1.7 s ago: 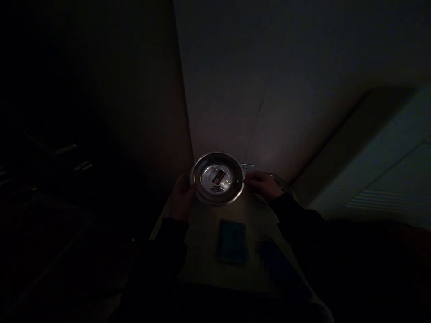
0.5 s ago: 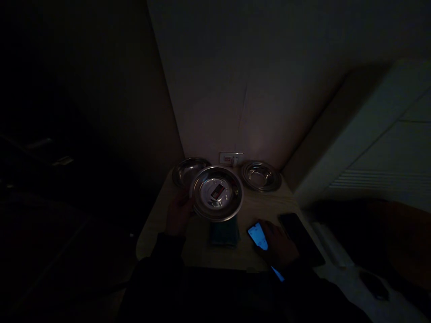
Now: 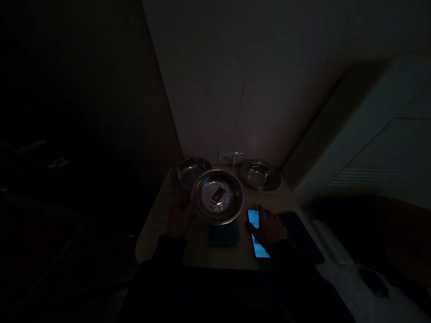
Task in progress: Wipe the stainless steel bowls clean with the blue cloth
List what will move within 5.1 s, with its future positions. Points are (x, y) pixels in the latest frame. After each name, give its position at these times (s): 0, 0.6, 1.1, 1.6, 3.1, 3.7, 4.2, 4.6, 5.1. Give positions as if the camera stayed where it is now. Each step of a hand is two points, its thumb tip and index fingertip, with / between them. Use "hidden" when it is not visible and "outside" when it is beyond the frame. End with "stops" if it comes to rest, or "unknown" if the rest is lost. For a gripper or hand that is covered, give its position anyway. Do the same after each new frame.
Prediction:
stainless steel bowl with label: (218, 196) (217, 202) (209, 198) (194, 205) (198, 217) (202, 218) (211, 217) (211, 218) (210, 220)
blue cloth: (224, 233) (224, 233) (224, 233) (224, 233) (244, 209) (220, 227) (224, 227) (222, 231) (220, 230)
left hand: (198, 197)/(192, 189) (193, 201)/(190, 195) (185, 213)/(182, 197) (172, 229)/(171, 212) (176, 232)/(175, 222) (182, 232)/(181, 219) (191, 228)/(192, 209) unknown
right hand: (249, 221)/(258, 206) (244, 206)/(242, 201) (240, 210)/(239, 207) (239, 215)/(236, 210) (246, 224)/(246, 210) (221, 250)/(215, 232) (221, 248)/(216, 237) (218, 248)/(211, 242) (216, 246)/(209, 239)

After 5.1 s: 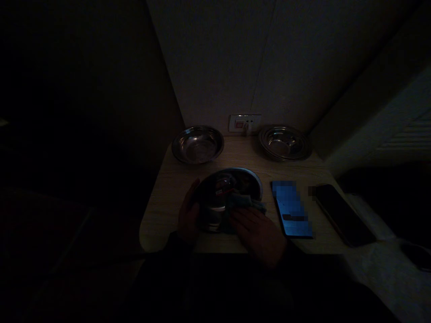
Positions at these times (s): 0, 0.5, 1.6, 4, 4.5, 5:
blue cloth: (242, 209) (218, 213) (212, 210) (221, 214) (225, 213) (213, 209)
left hand: (200, 200)/(200, 181) (189, 197)/(204, 185) stops
right hand: (237, 227)/(227, 220) (218, 228)/(207, 217) (214, 225)/(202, 213) (217, 234)/(208, 225) (223, 229)/(216, 222) (213, 217)/(203, 208)

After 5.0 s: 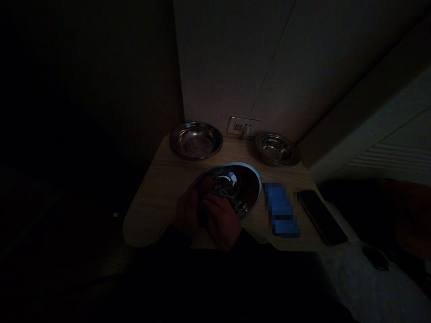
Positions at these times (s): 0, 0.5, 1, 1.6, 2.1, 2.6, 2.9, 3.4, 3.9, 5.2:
blue cloth: (210, 204) (207, 204) (261, 198) (245, 210) (240, 210) (244, 207) (223, 206) (222, 205) (225, 209) (219, 202)
right hand: (207, 213)/(198, 204) (209, 212)/(199, 203) (257, 214)/(243, 202) (237, 230)/(230, 217) (232, 236)/(227, 223) (231, 228)/(221, 219) (207, 225)/(198, 216) (207, 223)/(196, 215) (211, 224)/(203, 216) (215, 212)/(211, 207)

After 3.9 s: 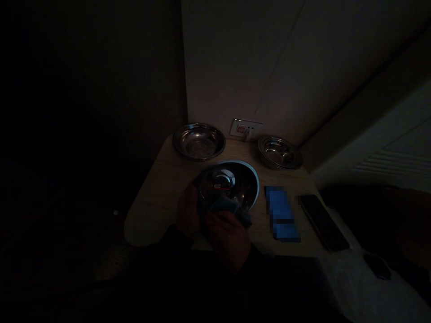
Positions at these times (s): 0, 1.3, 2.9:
blue cloth: (226, 210) (219, 203) (214, 207)
left hand: (192, 183)/(205, 181) (202, 193)/(209, 176) unknown
right hand: (212, 225)/(204, 216) (216, 213)/(212, 207) (212, 213)/(210, 215)

